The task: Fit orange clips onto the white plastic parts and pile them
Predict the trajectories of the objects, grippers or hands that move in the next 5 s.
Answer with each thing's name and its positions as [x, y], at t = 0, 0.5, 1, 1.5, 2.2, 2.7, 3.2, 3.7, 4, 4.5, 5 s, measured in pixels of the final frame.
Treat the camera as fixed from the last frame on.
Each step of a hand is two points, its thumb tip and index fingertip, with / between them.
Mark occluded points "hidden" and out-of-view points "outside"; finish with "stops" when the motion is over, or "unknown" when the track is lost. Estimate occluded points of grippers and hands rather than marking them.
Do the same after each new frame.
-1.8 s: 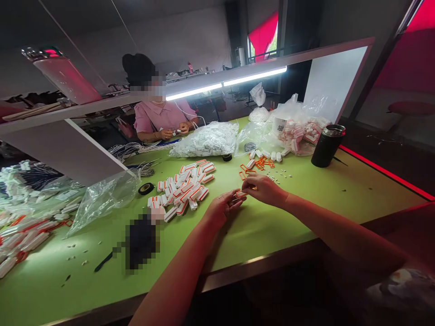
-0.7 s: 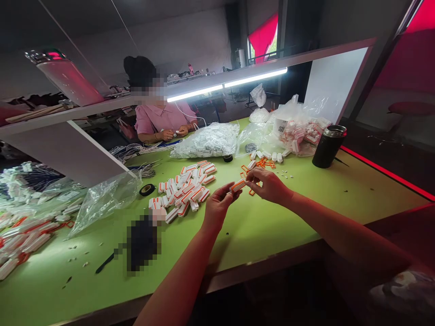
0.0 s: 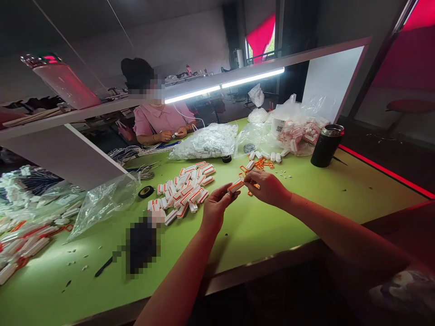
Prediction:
white plastic part: [236, 187] [236, 187] [237, 188] [238, 192] [239, 194] [241, 200] [245, 200] [234, 190] stops
orange clip: [237, 186] [236, 185] [238, 189] [238, 192] [239, 194] [242, 201] [245, 201] [234, 190] [234, 189] stops
left hand: [234, 193]/[231, 185] [236, 195]/[232, 186] [236, 200]/[235, 188] [236, 198]/[235, 189] [239, 200]/[237, 189] [242, 205]/[239, 187] [241, 202]/[242, 193] [229, 195]/[227, 190] [231, 196]/[227, 192] [233, 196]/[229, 192] [235, 196]/[230, 192]
right hand: [247, 183]/[246, 185] [246, 184]/[244, 182] [248, 185]/[247, 188] [249, 189]/[247, 189] [247, 188]/[247, 190] [241, 198]/[242, 199] [243, 195]/[245, 196] [244, 189]/[240, 188] [244, 191]/[241, 188] [244, 190]/[241, 187] [246, 189]/[242, 189]

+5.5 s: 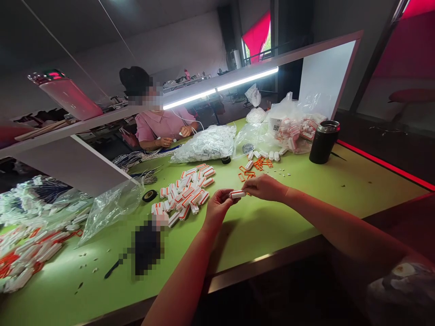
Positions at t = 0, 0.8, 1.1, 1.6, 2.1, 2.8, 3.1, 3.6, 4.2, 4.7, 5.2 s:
white plastic part: [237, 195] [242, 198] [234, 193] [235, 194] [205, 188] [199, 191] hidden hidden hidden hidden hidden
orange clip: [237, 194] [242, 198] [234, 194] [236, 197] [206, 189] [199, 192] hidden hidden hidden hidden hidden
white plastic part: hidden hidden hidden hidden hidden hidden hidden hidden [262, 161] [234, 194] [236, 196]
white plastic part: [277, 157] [277, 157] [277, 157] [277, 157] [279, 158] [282, 159] [283, 159] [284, 157] [286, 162] [288, 168] [288, 168]
left hand: [236, 198]/[232, 192] [237, 200]/[236, 194] [231, 198]/[230, 193] [236, 196]/[233, 192] [213, 188]/[209, 187] [203, 190]/[202, 186] [216, 192]/[217, 188] [221, 193]/[222, 190] [230, 194]/[229, 187] [234, 195]/[233, 191] [233, 197]/[235, 192]
right hand: [246, 190]/[243, 193] [242, 195]/[241, 197] [239, 192]/[236, 192] [243, 196]/[235, 192] unknown

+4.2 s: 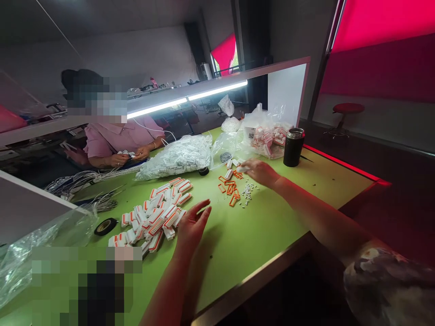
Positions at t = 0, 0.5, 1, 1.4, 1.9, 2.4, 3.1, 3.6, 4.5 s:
white plastic part: [241, 168] [215, 207] [218, 209] stops
orange clip: hidden hidden hidden hidden [252, 177] [252, 179] [253, 183] [228, 213] [220, 207]
left hand: [210, 208]/[209, 201] [215, 208]/[214, 205] [214, 211]/[216, 205] [215, 212]/[217, 205] stops
right hand: [247, 173]/[242, 171] [235, 181]/[234, 182] [260, 167]/[259, 168] [252, 172]/[252, 173] [254, 177]/[253, 179] [252, 176]/[251, 177] [256, 177]/[252, 179] [231, 209]/[232, 206] [224, 203]/[225, 203]

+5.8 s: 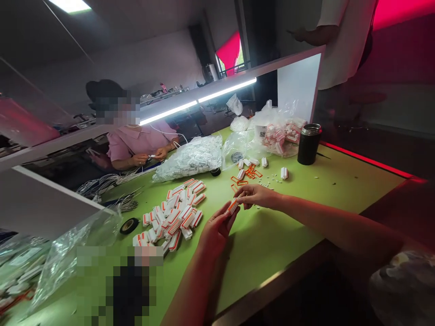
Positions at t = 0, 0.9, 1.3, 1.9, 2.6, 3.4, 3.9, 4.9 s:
white plastic part: [233, 207] [233, 205] [232, 206] [234, 206] [234, 210] [238, 215] [237, 217] [238, 219]
orange clip: [233, 206] [235, 206] [234, 207] [234, 204] [232, 210] [238, 214] [237, 216] [239, 218]
left hand: [229, 213]/[229, 203] [230, 212]/[230, 204] [230, 212]/[228, 204] [230, 212]/[230, 205] [232, 212]/[234, 204] [234, 213]/[234, 206] [235, 214]/[235, 208] [235, 214]/[235, 212]
right hand: [235, 202]/[235, 200] [242, 200]/[240, 203] [241, 200]/[240, 201] [241, 200]/[239, 203] [235, 204]/[238, 201] [237, 209]/[238, 205] [240, 211]/[237, 208] [240, 213]/[237, 211]

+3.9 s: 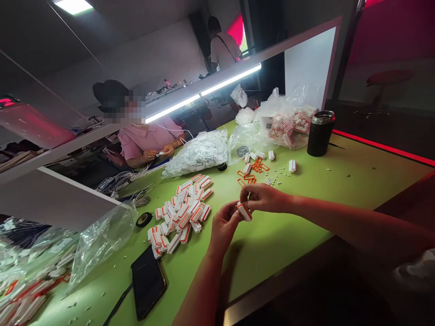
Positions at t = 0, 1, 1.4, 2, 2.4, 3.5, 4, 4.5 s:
white plastic part: [244, 212] [246, 214] [240, 208] [237, 205] [235, 204] [244, 209] [243, 208] [241, 206]
orange clip: [245, 211] [246, 213] [241, 207] [237, 203] [235, 202] [244, 208] [243, 207] [241, 205]
left hand: [242, 209]/[242, 202] [242, 209]/[242, 207] [235, 205]/[235, 203] [231, 204]/[230, 201] [229, 204]/[228, 201] [241, 216]/[245, 206] [243, 215]/[245, 206] unknown

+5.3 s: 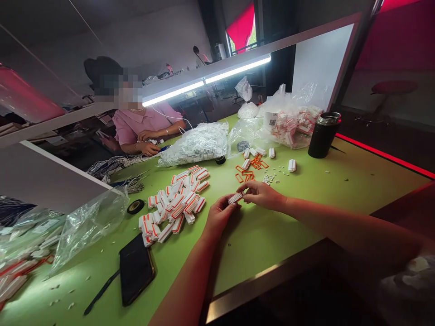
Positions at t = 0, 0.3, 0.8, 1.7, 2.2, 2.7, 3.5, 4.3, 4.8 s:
right hand: [245, 197]/[238, 194] [244, 197]/[238, 194] [242, 199]/[238, 192] [245, 198]/[240, 192] [242, 195]/[240, 196] [244, 198]/[243, 202] [238, 193]/[244, 193] stops

